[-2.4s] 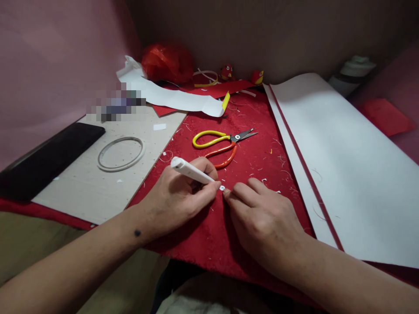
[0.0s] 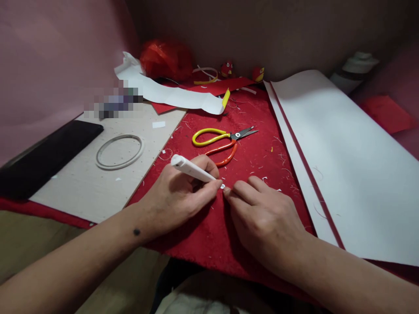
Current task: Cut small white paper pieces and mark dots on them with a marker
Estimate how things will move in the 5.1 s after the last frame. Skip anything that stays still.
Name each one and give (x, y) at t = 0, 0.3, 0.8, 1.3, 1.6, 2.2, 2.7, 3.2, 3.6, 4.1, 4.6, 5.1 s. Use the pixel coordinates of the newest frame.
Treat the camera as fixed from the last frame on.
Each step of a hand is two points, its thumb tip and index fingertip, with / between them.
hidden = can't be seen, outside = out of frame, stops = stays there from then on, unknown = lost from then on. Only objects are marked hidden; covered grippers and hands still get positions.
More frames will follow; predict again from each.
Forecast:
white marker pen: (195, 171) (191, 169) (191, 170) (184, 168) (181, 167) (181, 168) (173, 159) (193, 175) stops
left hand: (219, 182)/(214, 187) (217, 181)/(212, 185) (218, 180)/(213, 185) (216, 174)/(211, 178) (213, 171)/(209, 172) (215, 173)/(212, 171) (212, 165)/(204, 168) (218, 183)/(211, 188) (218, 183)/(213, 189) stops
right hand: (234, 200)/(231, 211) (233, 200)/(231, 213) (233, 200)/(232, 212) (233, 200)/(232, 210) (236, 201)/(232, 209) (223, 224)/(221, 229) (239, 206)/(235, 217) (236, 201)/(229, 202) (235, 201)/(228, 204) (233, 202)/(228, 205) (233, 200)/(229, 208) (233, 201)/(229, 208)

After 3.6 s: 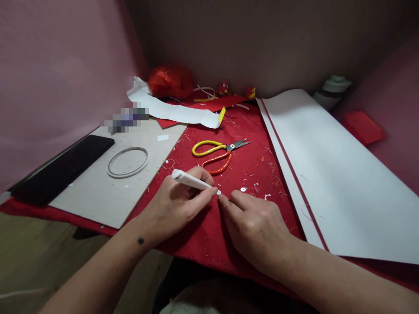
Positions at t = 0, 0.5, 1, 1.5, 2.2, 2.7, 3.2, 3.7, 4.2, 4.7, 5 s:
white marker pen: (194, 182) (195, 183) (195, 183) (194, 182) (193, 182) (186, 178) (195, 182) stops

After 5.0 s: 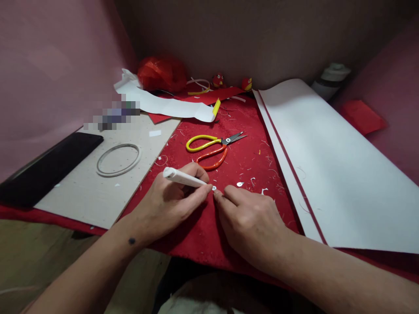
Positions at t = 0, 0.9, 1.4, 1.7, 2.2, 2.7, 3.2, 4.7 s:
white marker pen: (186, 179) (184, 178) (183, 178) (171, 176) hidden hidden hidden hidden
white marker cap: hidden hidden hidden hidden hidden (155, 250) (216, 267) (246, 312)
left hand: (211, 187)/(205, 191) (209, 187)/(205, 189) (208, 185)/(204, 187) (205, 177)/(202, 180) (211, 198)/(213, 197) (181, 228)/(188, 199) (212, 213)/(213, 206) (249, 290)/(245, 276)
right hand: (222, 201)/(220, 208) (223, 203)/(219, 208) (223, 204)/(221, 209) (224, 207)/(221, 215) (223, 248)/(204, 217) unknown

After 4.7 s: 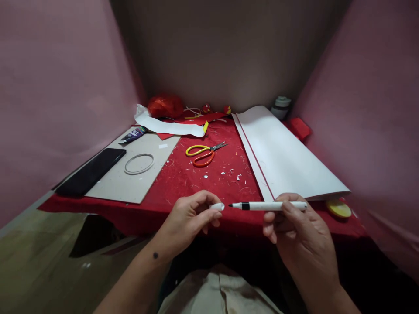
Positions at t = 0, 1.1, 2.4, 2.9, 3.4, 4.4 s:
white marker pen: (268, 207) (251, 209) (140, 149) (133, 149) stops
white marker cap: (217, 207) (222, 212) hidden (126, 157) stops
left hand: (223, 212)/(222, 210) (225, 214)/(226, 214) (134, 153)/(129, 153) (203, 175)/(203, 176) (204, 174)/(206, 178) (159, 169)/(159, 173)
right hand: (284, 202)/(280, 204) (262, 203)/(263, 208) (228, 165)/(225, 169) (225, 169)/(224, 174) stops

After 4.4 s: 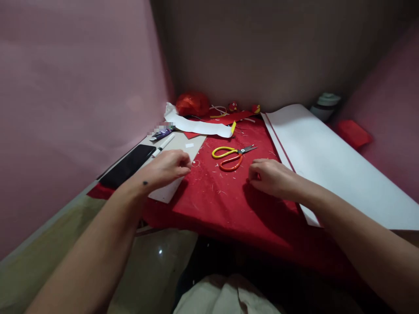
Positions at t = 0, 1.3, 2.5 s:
left hand: (186, 170)/(187, 173) (148, 171)/(154, 172) (151, 168)/(155, 169)
right hand: (255, 179)/(254, 182) (158, 168)/(154, 171) (160, 168)/(156, 171)

